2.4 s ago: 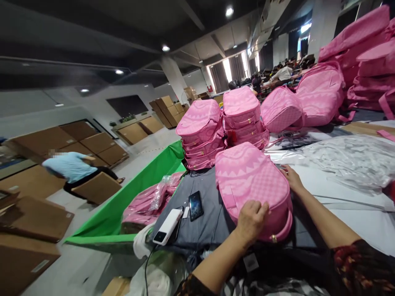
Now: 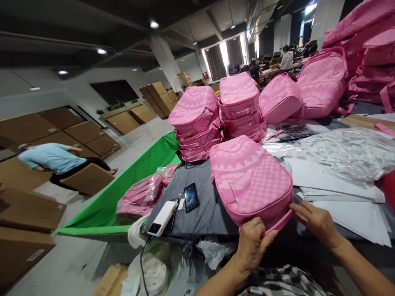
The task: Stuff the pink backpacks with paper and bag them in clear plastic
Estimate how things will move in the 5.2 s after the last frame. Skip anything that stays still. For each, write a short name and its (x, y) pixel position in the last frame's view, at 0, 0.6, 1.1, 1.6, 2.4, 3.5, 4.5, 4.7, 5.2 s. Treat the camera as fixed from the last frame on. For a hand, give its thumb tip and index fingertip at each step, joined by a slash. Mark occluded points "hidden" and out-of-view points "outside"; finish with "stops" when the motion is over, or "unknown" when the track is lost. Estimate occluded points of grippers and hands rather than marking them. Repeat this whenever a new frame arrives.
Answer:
pink backpack: (251, 183) (255, 181) (241, 180) (229, 181) (228, 183) (231, 181) (232, 178) stops
thin white paper sheet: hidden hidden hidden hidden hidden (300, 251) (274, 240) (271, 243) (269, 243)
left hand: (276, 229)/(266, 240) (229, 196)/(223, 190) (214, 230)/(219, 224) (215, 211)/(206, 201) (253, 251)/(261, 245) (263, 249)/(263, 240) (275, 242)/(273, 242) (264, 242)/(259, 242) unknown
right hand: (289, 212)/(283, 210) (279, 211)/(287, 209) (212, 236)/(211, 240) (315, 205)/(317, 206) (339, 199)/(340, 201) (301, 239)/(300, 234) (250, 217)/(258, 220) (251, 223)/(254, 216) (250, 221)/(255, 216)

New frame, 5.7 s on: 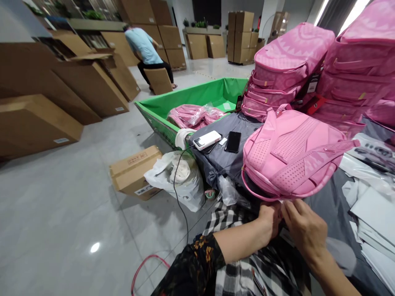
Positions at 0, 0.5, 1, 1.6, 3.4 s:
thin white paper sheet: (330, 251) (327, 255) (319, 245) hidden hidden
right hand: (288, 204)/(287, 209) (285, 216)/(284, 211) (290, 205)/(289, 207) (292, 205)/(291, 209) outside

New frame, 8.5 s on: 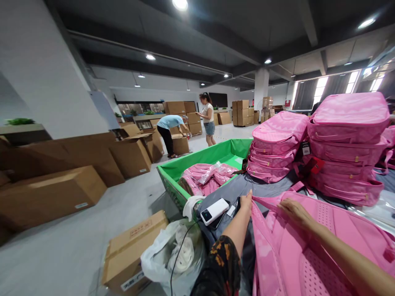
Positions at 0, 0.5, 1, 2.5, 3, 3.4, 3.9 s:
pink backpack: (315, 251) (324, 261) (337, 287) outside (318, 275) (317, 262) outside
left hand: (252, 186)/(253, 194) (275, 173)/(271, 176) (310, 206)/(308, 204) (393, 252)/outside outside (304, 192)/(300, 197) (303, 237)/(305, 227)
right hand: (279, 203)/(279, 210) (283, 198)/(285, 200) (373, 294)/outside outside (325, 218)/(329, 208) (329, 223)/(328, 211) (343, 261)/(339, 247)

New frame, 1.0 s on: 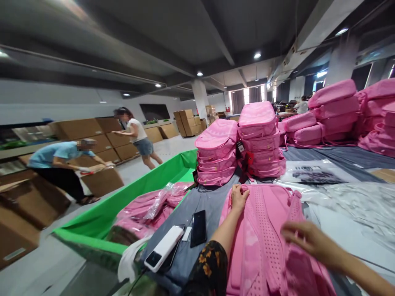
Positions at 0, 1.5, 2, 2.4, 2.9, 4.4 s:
pink backpack: (272, 243) (275, 255) (263, 242) (260, 232) (271, 262) (273, 250)
left hand: (248, 192)/(246, 191) (284, 201)/(286, 208) (275, 285)/outside (243, 182)/(242, 187) (249, 219)/(248, 210) (269, 219)/(266, 202)
right hand: (280, 235)/(284, 243) (289, 194)/(295, 194) (258, 196)/(260, 186) (261, 198)/(260, 189) (272, 221)/(269, 212) (277, 200)/(273, 196)

